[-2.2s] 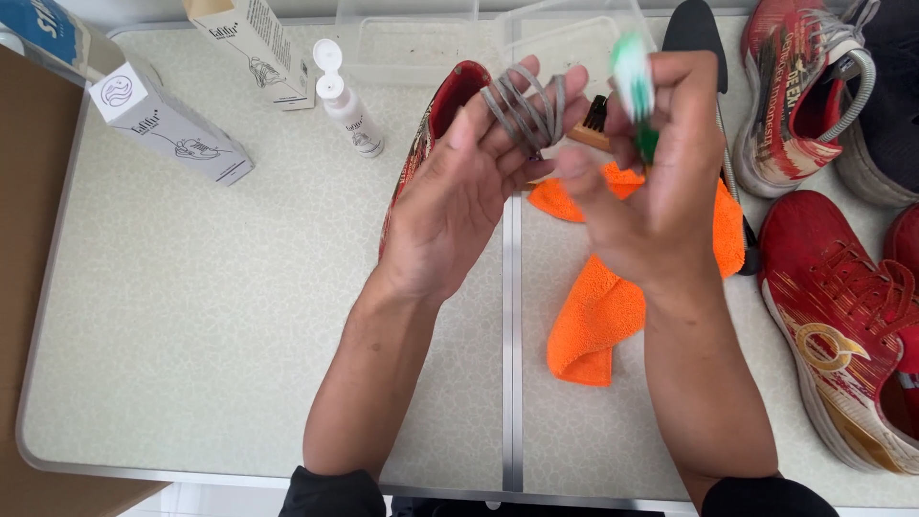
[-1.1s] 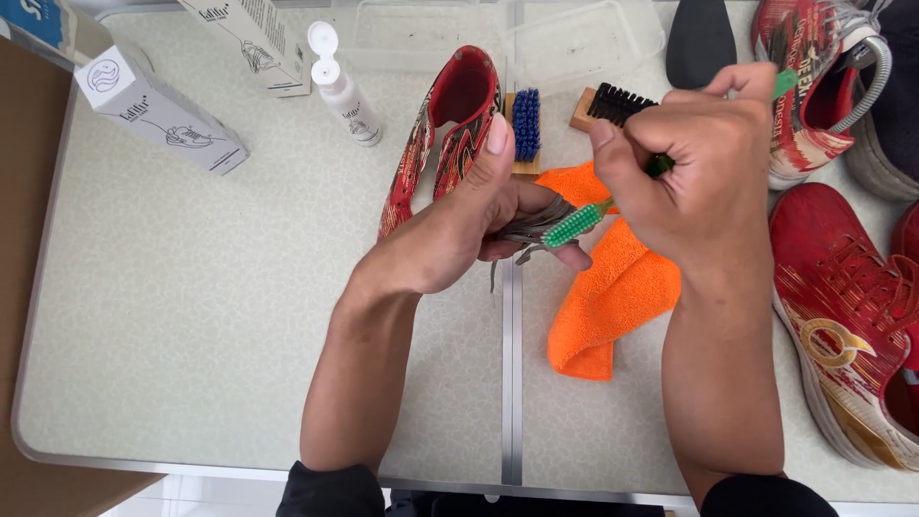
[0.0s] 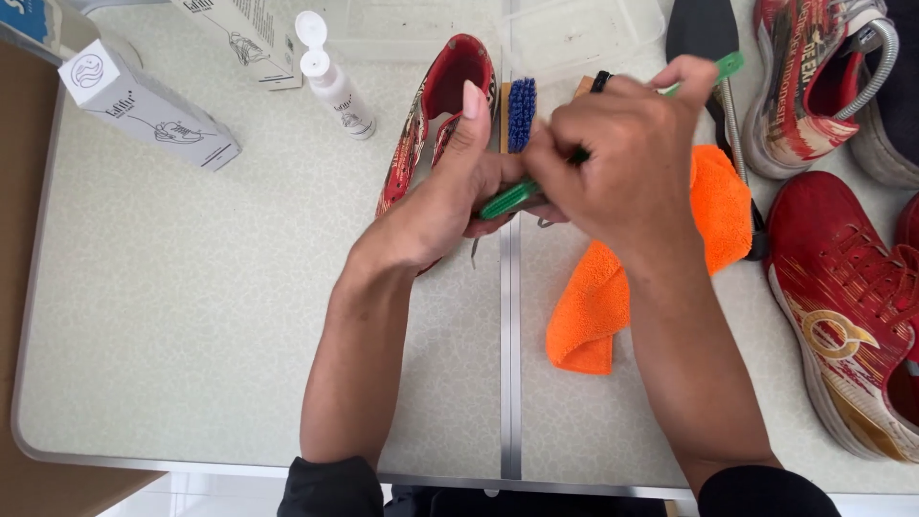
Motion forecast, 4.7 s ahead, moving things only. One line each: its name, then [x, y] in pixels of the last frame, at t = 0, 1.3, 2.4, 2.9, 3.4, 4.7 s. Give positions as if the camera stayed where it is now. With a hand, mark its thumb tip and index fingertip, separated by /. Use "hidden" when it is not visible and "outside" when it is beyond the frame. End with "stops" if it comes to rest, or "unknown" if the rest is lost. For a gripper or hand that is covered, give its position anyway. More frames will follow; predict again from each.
green toothbrush: [603, 139] [663, 111] [608, 133] [640, 123] [642, 121] [629, 130]
left hand: [471, 99]/[571, 220] [494, 108]/[575, 221] [507, 112]/[522, 207] [508, 118]/[582, 231] [490, 107]/[556, 227] [487, 114]/[557, 228]
right hand: [537, 114]/[576, 176] [580, 76]/[618, 150] [509, 114]/[566, 179] [551, 96]/[593, 165] [582, 92]/[618, 163] [562, 105]/[597, 168]

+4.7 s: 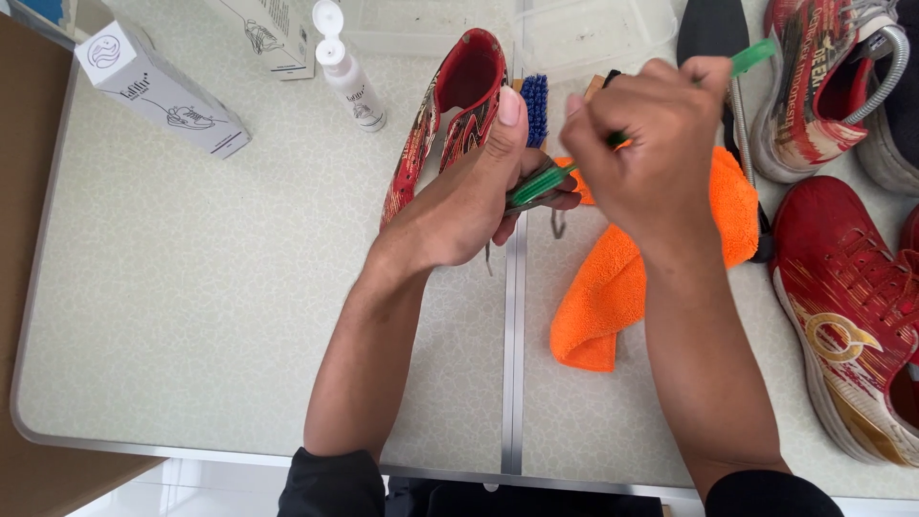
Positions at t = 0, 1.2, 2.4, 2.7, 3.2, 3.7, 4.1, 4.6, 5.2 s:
green toothbrush: [642, 125] [720, 100] [651, 164] [650, 160] [665, 138] [666, 121] [685, 134] [665, 112] [665, 133]
gray shoelace: [528, 203] [545, 163] [548, 155] [538, 148] [556, 165] [570, 163] [567, 173] [553, 158] [552, 194]
left hand: [508, 98]/[567, 220] [524, 112]/[611, 147] [520, 119]/[561, 136] [525, 144]/[520, 121] [553, 104]/[613, 78] [576, 115]/[608, 138] [606, 151]/[593, 185] [543, 89]/[614, 142] [523, 89]/[603, 193]
right hand: [576, 98]/[609, 162] [801, 57]/[676, 107] [546, 147]/[548, 139] [538, 124]/[542, 121] [577, 134]/[555, 118] [621, 147]/[611, 95] [602, 154]/[604, 128] [696, 69]/[649, 153] [593, 143]/[628, 167]

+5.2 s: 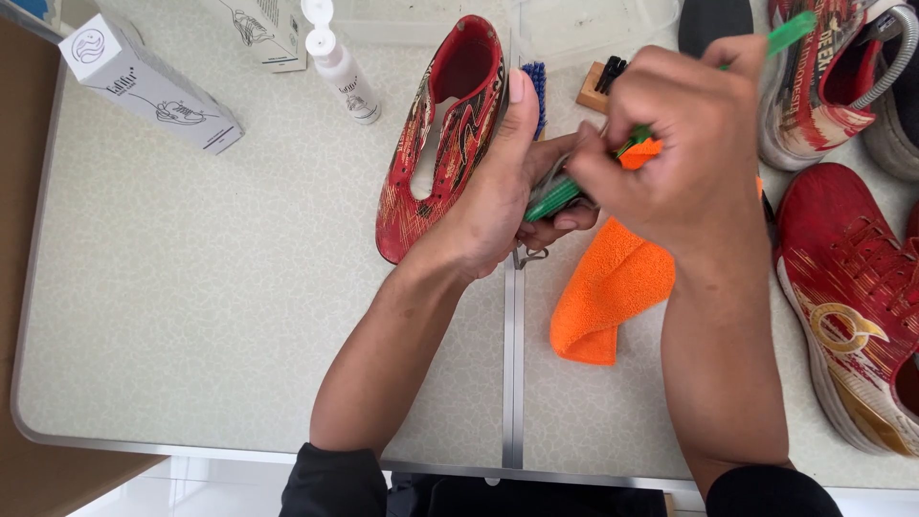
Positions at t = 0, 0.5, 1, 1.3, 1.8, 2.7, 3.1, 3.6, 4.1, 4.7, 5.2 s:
green toothbrush: [663, 122] [730, 109] [744, 100] [667, 121] [665, 128] [672, 100] [637, 128] [669, 110] [693, 98] stops
gray shoelace: [547, 187] [561, 187] [567, 185] [555, 185] [568, 183] [541, 176] [544, 183] [542, 169] [541, 179] stops
left hand: [515, 78]/[600, 185] [501, 89]/[585, 216] [504, 106]/[590, 222] [493, 99]/[583, 225] [514, 111]/[590, 229] [490, 97]/[563, 214] [491, 96]/[581, 209] [484, 90]/[572, 207] [490, 94]/[573, 216] [488, 87]/[576, 223] [472, 81]/[595, 212]
right hand: [589, 133]/[626, 157] [661, 68]/[713, 136] [674, 84]/[726, 130] [603, 116]/[645, 158] [603, 115]/[650, 155] [631, 90]/[661, 129] [586, 118]/[631, 155] [622, 89]/[657, 140] [640, 87]/[684, 130] stops

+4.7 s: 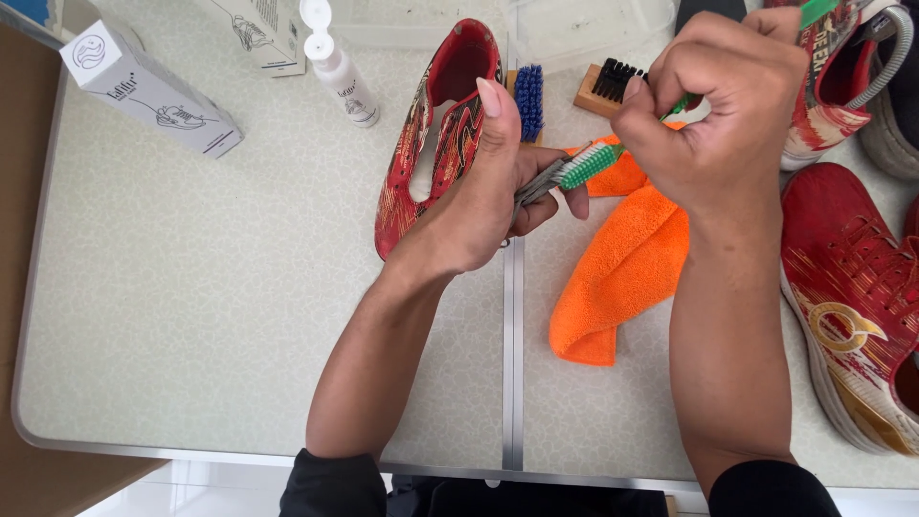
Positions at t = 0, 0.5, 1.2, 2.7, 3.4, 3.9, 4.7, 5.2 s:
green toothbrush: [689, 99] [689, 103] [692, 99] [681, 112] [575, 166] [655, 143] [700, 110] [675, 139]
gray shoelace: [537, 184] [533, 183] [530, 180] [535, 178] [423, 113] [496, 131] [548, 145] [501, 111]
left hand: [484, 90]/[573, 224] [469, 84]/[593, 213] [457, 84]/[599, 196] [467, 90]/[601, 210] [393, 40]/[432, 82] [487, 66]/[523, 91] [563, 139]/[587, 195] [486, 81]/[557, 82]
right hand: [633, 89]/[679, 130] [632, 90]/[681, 132] [642, 80]/[685, 125] [634, 71]/[676, 134] [496, 234]/[495, 186] [550, 138]/[557, 132] [614, 48]/[606, 45] [563, 125]/[590, 123]

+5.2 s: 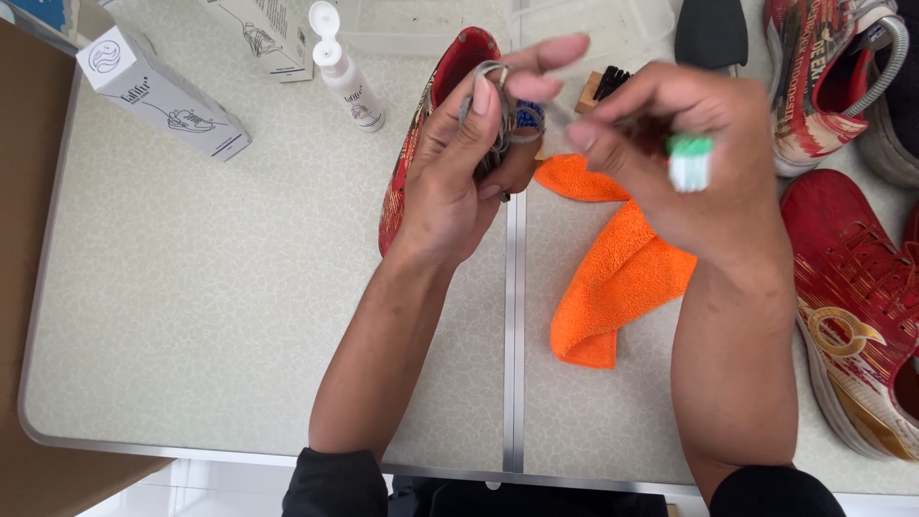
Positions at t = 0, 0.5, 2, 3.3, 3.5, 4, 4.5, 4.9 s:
green toothbrush: [672, 144] [692, 109] [657, 132] [646, 124] [689, 107] [636, 130] [682, 97] [672, 143]
gray shoelace: [503, 115] [530, 147] [560, 204] [538, 203] [550, 196] [539, 218] [542, 173] [518, 193]
left hand: [488, 86]/[556, 88] [539, 159]/[577, 158] [546, 159]/[530, 208] [517, 161]/[569, 219] [510, 164]/[599, 217] [532, 165]/[543, 222] [521, 116]/[576, 201] [508, 138]/[509, 200]
right hand: [563, 129]/[589, 127] [812, 78]/[628, 141] [632, 95]/[653, 172] [565, 136]/[618, 172] [633, 95]/[665, 141] [554, 149]/[614, 179] [681, 62]/[668, 129] [617, 173]/[631, 178]

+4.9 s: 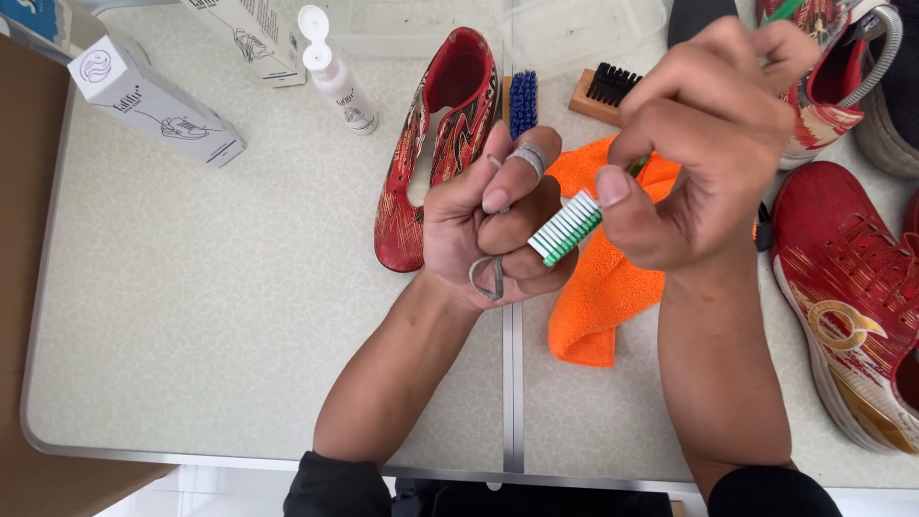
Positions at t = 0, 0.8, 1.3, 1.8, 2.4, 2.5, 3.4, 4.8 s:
green toothbrush: [661, 141] [664, 159] [637, 141] [643, 139] [641, 138] [632, 131] [638, 122] [643, 136]
gray shoelace: [505, 194] [515, 191] [579, 243] [588, 237] [568, 243] [576, 238] [563, 222] [553, 128]
left hand: [493, 138]/[496, 201] [486, 159]/[517, 218] [574, 239]/[577, 257] [588, 235]/[586, 252] [568, 216]/[560, 238] [565, 227]/[558, 251] [531, 231]/[575, 239] [533, 138]/[531, 174]
right hand: [604, 172]/[622, 176] [643, 84]/[675, 195] [627, 107]/[617, 181] [627, 108]/[620, 174] [633, 123]/[625, 180] [629, 100]/[625, 165] [631, 88]/[631, 151] [538, 142]/[548, 104]

